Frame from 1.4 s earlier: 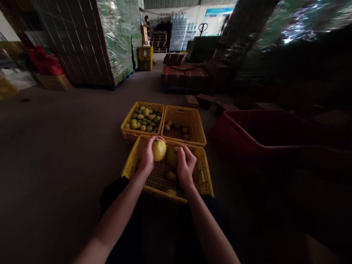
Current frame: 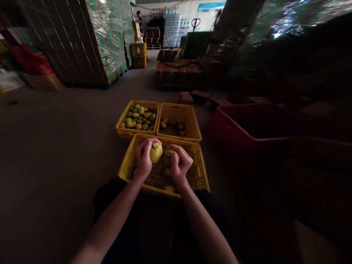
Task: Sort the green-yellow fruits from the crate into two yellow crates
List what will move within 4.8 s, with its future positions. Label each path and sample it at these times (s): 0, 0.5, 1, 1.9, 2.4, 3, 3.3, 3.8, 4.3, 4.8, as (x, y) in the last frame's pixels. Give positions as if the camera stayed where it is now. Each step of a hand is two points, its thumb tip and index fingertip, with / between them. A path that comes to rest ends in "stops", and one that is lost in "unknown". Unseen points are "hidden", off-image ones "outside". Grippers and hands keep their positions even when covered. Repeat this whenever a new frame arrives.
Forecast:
smooth yellow fruit: (156, 152) (152, 150) (144, 142) (146, 140) (150, 139) (145, 142) (148, 143) (151, 152) (145, 140) (149, 140)
large olive-green fruit: (169, 157) (168, 155) (173, 148) (179, 142) (179, 147) (175, 150) (175, 152) (179, 152) (172, 150) (173, 148)
left hand: (150, 141)/(160, 145) (148, 140)/(154, 140) (139, 137)/(150, 137) (142, 131)/(153, 132) (144, 131)/(155, 129) (142, 133)/(153, 133) (145, 132)/(156, 133) (144, 138)/(155, 137) (140, 132)/(147, 131) (143, 136)/(154, 135)
right hand: (172, 152)/(166, 148) (174, 141)/(169, 147) (177, 140)/(173, 141) (190, 138)/(181, 137) (185, 138)/(178, 138) (181, 139)/(173, 141) (179, 140)/(173, 141) (185, 142)/(177, 139) (179, 141)/(175, 140) (178, 143)/(174, 142)

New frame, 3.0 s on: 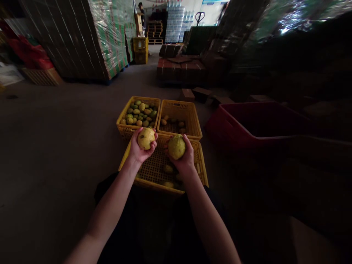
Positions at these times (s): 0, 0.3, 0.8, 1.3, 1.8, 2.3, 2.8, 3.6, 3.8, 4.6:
smooth yellow fruit: (146, 138) (149, 139) (152, 148) (146, 136) (151, 136) (150, 130) (161, 134) (157, 133) (156, 131) (152, 140)
large olive-green fruit: (177, 147) (176, 148) (180, 148) (173, 146) (174, 144) (176, 137) (178, 137) (180, 136) (177, 135) (169, 145)
left hand: (143, 128)/(155, 129) (147, 128)/(157, 129) (146, 134)/(156, 133) (141, 128)/(149, 127) (144, 132)/(156, 132) (153, 131)/(146, 124) (165, 143)/(158, 126) (162, 140)/(153, 125) (160, 136)/(152, 125) (146, 127)/(151, 133)
right hand: (182, 135)/(175, 137) (181, 136)/(174, 137) (187, 139)/(179, 135) (180, 137)/(176, 137) (180, 139)/(176, 139) (173, 138)/(178, 133) (170, 143)/(181, 130) (174, 140)/(185, 128) (173, 140)/(182, 132) (173, 137)/(169, 137)

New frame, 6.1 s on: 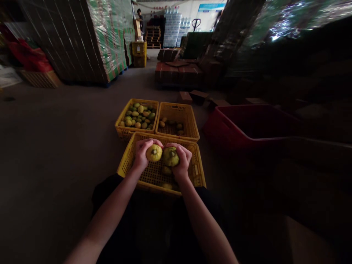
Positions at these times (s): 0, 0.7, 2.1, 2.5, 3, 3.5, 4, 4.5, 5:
smooth yellow fruit: (154, 153) (154, 151) (151, 137) (151, 132) (148, 135) (151, 137) (154, 139) (153, 139) (141, 139)
large olive-green fruit: (171, 156) (171, 155) (171, 144) (173, 142) (172, 141) (176, 142) (174, 142) (174, 143) (169, 147)
left hand: (152, 141)/(160, 147) (152, 139)/(159, 144) (149, 130)/(153, 133) (145, 128)/(153, 128) (148, 130)/(152, 129) (158, 146)/(151, 128) (161, 146)/(156, 128) (162, 147)/(156, 128) (137, 132)/(148, 134)
right hand: (178, 146)/(166, 148) (177, 143)/(166, 147) (176, 138)/(172, 137) (174, 141)/(175, 134) (179, 136)/(174, 134) (175, 141)/(176, 135) (169, 146)/(176, 135) (169, 147)/(178, 135) (173, 137)/(167, 141)

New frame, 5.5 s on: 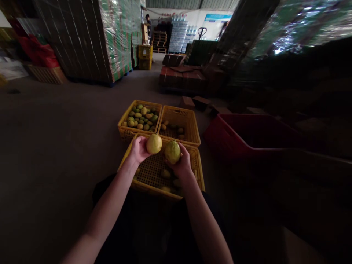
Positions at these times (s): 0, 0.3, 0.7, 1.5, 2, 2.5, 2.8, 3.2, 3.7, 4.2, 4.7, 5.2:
smooth yellow fruit: (154, 144) (149, 144) (154, 151) (149, 143) (144, 144) (147, 141) (150, 142) (148, 145) (153, 151) (153, 151) (151, 148) (147, 142)
large olive-green fruit: (172, 152) (171, 149) (170, 158) (174, 151) (171, 150) (175, 154) (176, 155) (175, 154) (171, 159) (174, 157) (178, 152) (179, 153)
left hand: (147, 137)/(152, 135) (145, 134)/(154, 136) (153, 138)/(159, 145) (142, 129)/(151, 133) (136, 136)/(143, 136) (139, 134)/(149, 137) (142, 136)/(148, 136) (138, 134)/(147, 134) (148, 136)/(157, 143) (150, 136)/(156, 141) (144, 136)/(154, 136) (140, 136)/(150, 136)
right hand: (177, 143)/(170, 145) (178, 142)/(172, 142) (180, 153)/(170, 149) (178, 142)/(175, 142) (178, 143)/(174, 143) (181, 144)/(179, 146) (183, 149)/(179, 148) (181, 143)/(176, 144) (167, 159)/(166, 151) (177, 152)/(172, 143) (189, 143)/(179, 143) (191, 143)/(179, 142)

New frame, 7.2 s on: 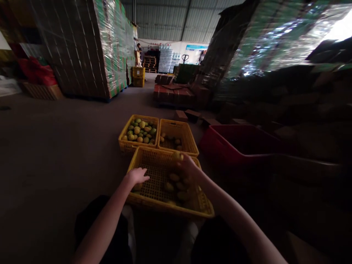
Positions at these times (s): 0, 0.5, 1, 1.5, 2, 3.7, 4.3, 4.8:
bumpy yellow fruit: (174, 177) (174, 177) (174, 172) (173, 168) (204, 145) (251, 159) (224, 171) (204, 171)
small bright green fruit: hidden hidden hidden (146, 163) hidden hidden (162, 153) (169, 157)
left hand: (150, 178)/(147, 172) (151, 176)/(149, 165) (151, 167)/(146, 162) (155, 174)/(151, 168) (162, 178)/(159, 171) unknown

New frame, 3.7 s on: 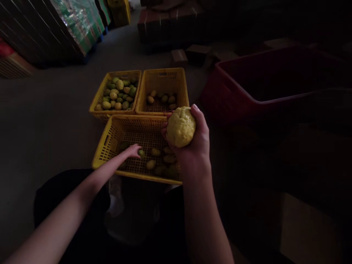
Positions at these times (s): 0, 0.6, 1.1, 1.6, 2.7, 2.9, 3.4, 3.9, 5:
bumpy yellow fruit: (181, 127) hidden (101, 160) hidden hidden hidden hidden hidden (57, 160)
small bright green fruit: hidden (98, 125) (117, 129) (114, 136) (97, 142) (97, 142) (98, 142) (98, 142) (114, 133)
right hand: (192, 105)/(182, 109) (143, 123)/(142, 126) (162, 128)/(156, 129) unknown

